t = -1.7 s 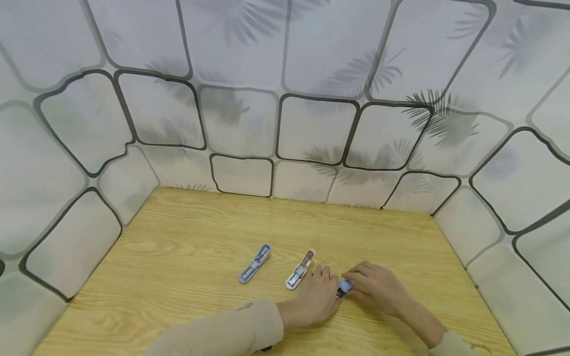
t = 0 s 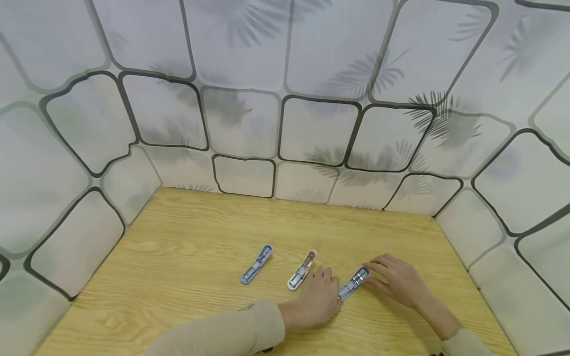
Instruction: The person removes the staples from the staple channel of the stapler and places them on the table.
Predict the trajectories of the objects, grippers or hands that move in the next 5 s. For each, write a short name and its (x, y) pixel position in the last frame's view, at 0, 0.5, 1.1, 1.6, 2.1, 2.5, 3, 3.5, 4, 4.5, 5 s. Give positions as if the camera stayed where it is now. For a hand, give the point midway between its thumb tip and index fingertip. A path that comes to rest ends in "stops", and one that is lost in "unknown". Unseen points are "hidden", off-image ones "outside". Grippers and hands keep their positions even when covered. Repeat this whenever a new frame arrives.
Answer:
strip of metal staples: hidden hidden hidden hidden hidden hidden hidden (342, 293) (343, 293) (355, 298) (357, 304)
right hand: (363, 274) (359, 270) (356, 268) (364, 275) (358, 279) (349, 288) (343, 292) (343, 293) (345, 292) (358, 295) (358, 301)

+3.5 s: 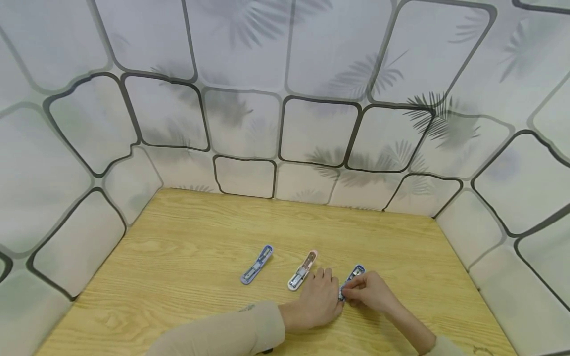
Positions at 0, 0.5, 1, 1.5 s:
strip of metal staples: (343, 293) (344, 293) (355, 298) (357, 304)
right hand: (343, 293) (346, 292) (358, 295) (358, 301)

